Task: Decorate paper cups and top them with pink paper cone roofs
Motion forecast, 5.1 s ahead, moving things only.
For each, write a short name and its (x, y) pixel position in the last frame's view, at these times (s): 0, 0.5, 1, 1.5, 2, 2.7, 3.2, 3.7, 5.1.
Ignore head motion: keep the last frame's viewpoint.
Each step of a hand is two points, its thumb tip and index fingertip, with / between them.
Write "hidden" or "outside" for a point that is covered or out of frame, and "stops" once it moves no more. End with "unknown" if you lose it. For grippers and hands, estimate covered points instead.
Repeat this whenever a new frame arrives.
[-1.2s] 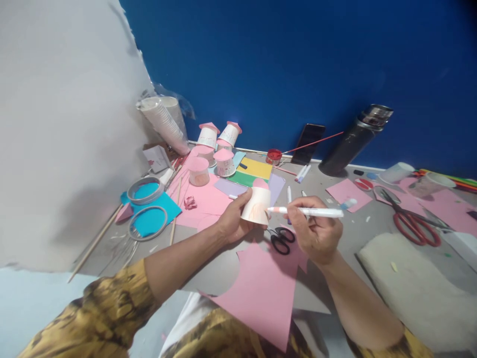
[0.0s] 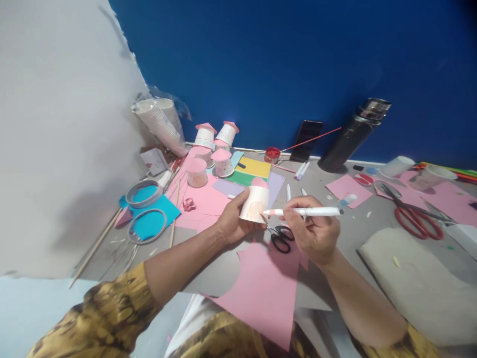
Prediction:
white acrylic marker with peach tip: (302, 212) (296, 213) (313, 195) (310, 201) (305, 210) (303, 208) (305, 208) stops
right hand: (285, 210)/(281, 217) (284, 209)/(282, 217) (300, 190)/(298, 196) (295, 198)/(294, 201) (290, 205)/(289, 207) (288, 204)/(286, 207) (289, 203)/(287, 207) (289, 205)/(287, 211) (291, 206)/(290, 211)

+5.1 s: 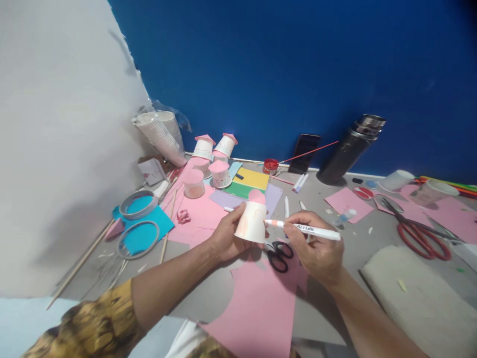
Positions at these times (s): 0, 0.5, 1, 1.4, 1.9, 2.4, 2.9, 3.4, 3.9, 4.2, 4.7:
white paper cup with peach drawings: (252, 222) (253, 224) (253, 224) (253, 225) (254, 225) (253, 225) (253, 223) (255, 224) (263, 223) stops
white acrylic marker with peach tip: (303, 229) (299, 233) (306, 230) (306, 228) (306, 228) (309, 229) (317, 221) (314, 223) (306, 228) (300, 230) (300, 229)
left hand: (246, 202)/(267, 212) (247, 203)/(267, 213) (246, 202)/(267, 214) (247, 203)/(268, 215) (248, 203)/(269, 215) (248, 202)/(268, 215) (247, 202)/(268, 211) (252, 206)/(265, 212) (264, 232)/(262, 205) (266, 234)/(261, 205) (267, 235)/(262, 205)
right hand: (287, 223)/(286, 229) (282, 227)/(281, 231) (290, 223)/(288, 228) (289, 221)/(288, 227) (290, 222)/(288, 226) (291, 222)/(289, 230) (301, 216)/(299, 219) (298, 218)/(297, 219) (291, 223)/(288, 225) (286, 225)/(283, 227) (285, 224)/(283, 227)

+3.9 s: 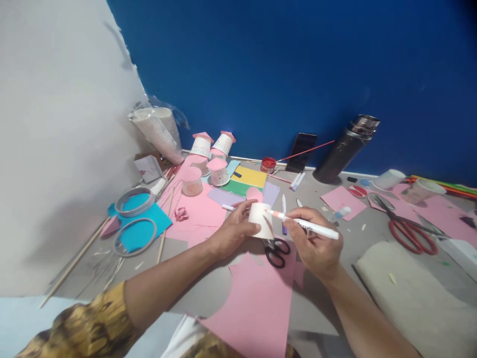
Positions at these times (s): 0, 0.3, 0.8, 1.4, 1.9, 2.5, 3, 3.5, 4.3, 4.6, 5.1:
white acrylic marker with peach tip: (303, 224) (297, 226) (297, 225) (300, 225) (303, 223) (303, 229) (295, 232) (308, 228) (299, 228) stops
right hand: (288, 219)/(286, 222) (284, 221)/(280, 224) (283, 221)/(280, 223) (285, 219)/(283, 222) (288, 217)/(287, 223) (290, 221)/(288, 229) (280, 225)/(278, 231) (292, 220)/(290, 227) (285, 221)/(283, 228) (290, 219)/(289, 226) (287, 219)/(286, 225)

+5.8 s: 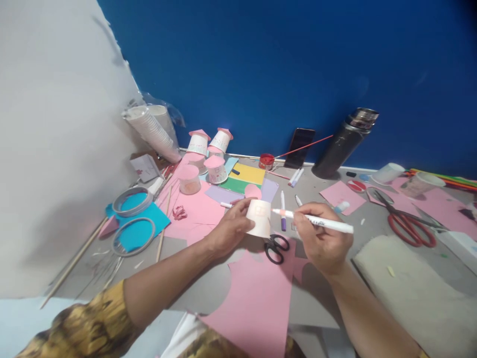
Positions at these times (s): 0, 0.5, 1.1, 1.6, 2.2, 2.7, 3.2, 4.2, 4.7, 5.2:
white paper cup with peach drawings: (259, 218) (254, 214) (245, 207) (250, 207) (247, 205) (250, 209) (255, 213) (251, 210) stops
white acrylic marker with peach tip: (312, 220) (342, 199) (299, 200) (291, 195) (292, 199) (295, 200) (308, 199) (294, 226) (292, 232) (289, 232)
left hand: (254, 226)/(259, 202) (247, 216)/(257, 202) (236, 190)/(258, 200) (254, 216)/(259, 198) (239, 193)/(256, 200) (251, 216)/(258, 200) (266, 234)/(259, 200) stops
right hand: (296, 213)/(294, 216) (326, 192)/(324, 193) (294, 200)/(291, 192) (291, 209)/(287, 195) (290, 208)/(289, 199) (290, 206)/(293, 188) (301, 196)/(298, 193) (283, 223)/(279, 223) (280, 227)/(276, 229) (278, 228)/(272, 230)

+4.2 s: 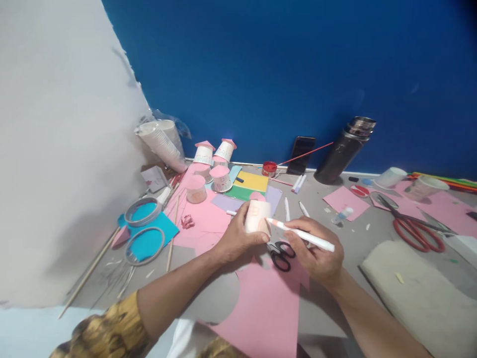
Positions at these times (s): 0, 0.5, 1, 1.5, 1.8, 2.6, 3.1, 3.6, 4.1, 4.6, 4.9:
white acrylic marker with peach tip: (300, 234) (299, 239) (296, 239) (301, 234) (303, 232) (307, 231) (309, 229) (310, 230) stops
left hand: (274, 239)/(262, 209) (274, 241)/(263, 207) (275, 241)/(261, 206) (275, 241)/(262, 207) (274, 239)/(263, 207) (271, 232)/(266, 213) (262, 224)/(269, 213) (261, 224)/(272, 216) (259, 220)/(270, 214) (256, 218)/(270, 214) (259, 222)/(271, 215)
right hand: (289, 230)/(286, 231) (287, 235)/(282, 236) (284, 236)/(279, 238) (289, 231)/(286, 233) (291, 228)/(288, 231) (295, 226)/(291, 228) (297, 224)/(294, 227) (298, 224)/(294, 228) (299, 227)/(294, 231) stops

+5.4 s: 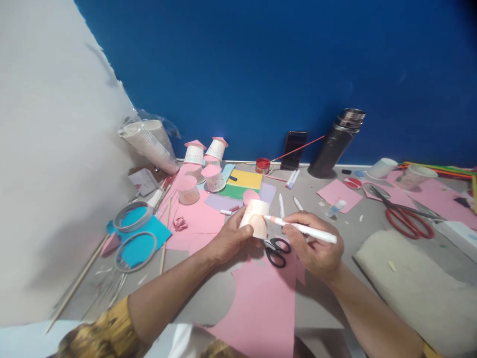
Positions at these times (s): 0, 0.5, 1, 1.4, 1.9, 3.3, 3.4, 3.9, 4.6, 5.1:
white acrylic marker with peach tip: (300, 228) (298, 229) (303, 228) (303, 227) (302, 226) (301, 237) (300, 235) (298, 234) (292, 232) (296, 231)
left hand: (254, 227)/(263, 217) (259, 231)/(262, 217) (259, 231)/(263, 216) (260, 233)/(264, 216) (256, 229)/(263, 218) (249, 219)/(263, 216) (248, 218)/(263, 217) (242, 210)/(263, 217) (248, 210)/(259, 211) (246, 209)/(259, 211)
right hand: (288, 224)/(285, 226) (286, 225)/(281, 228) (289, 223)/(286, 227) (288, 223)/(286, 226) (290, 221)/(288, 226) (286, 231)/(283, 238) (285, 231)/(282, 238) (283, 233)/(281, 238) (279, 230)/(277, 233) (281, 229)/(278, 232)

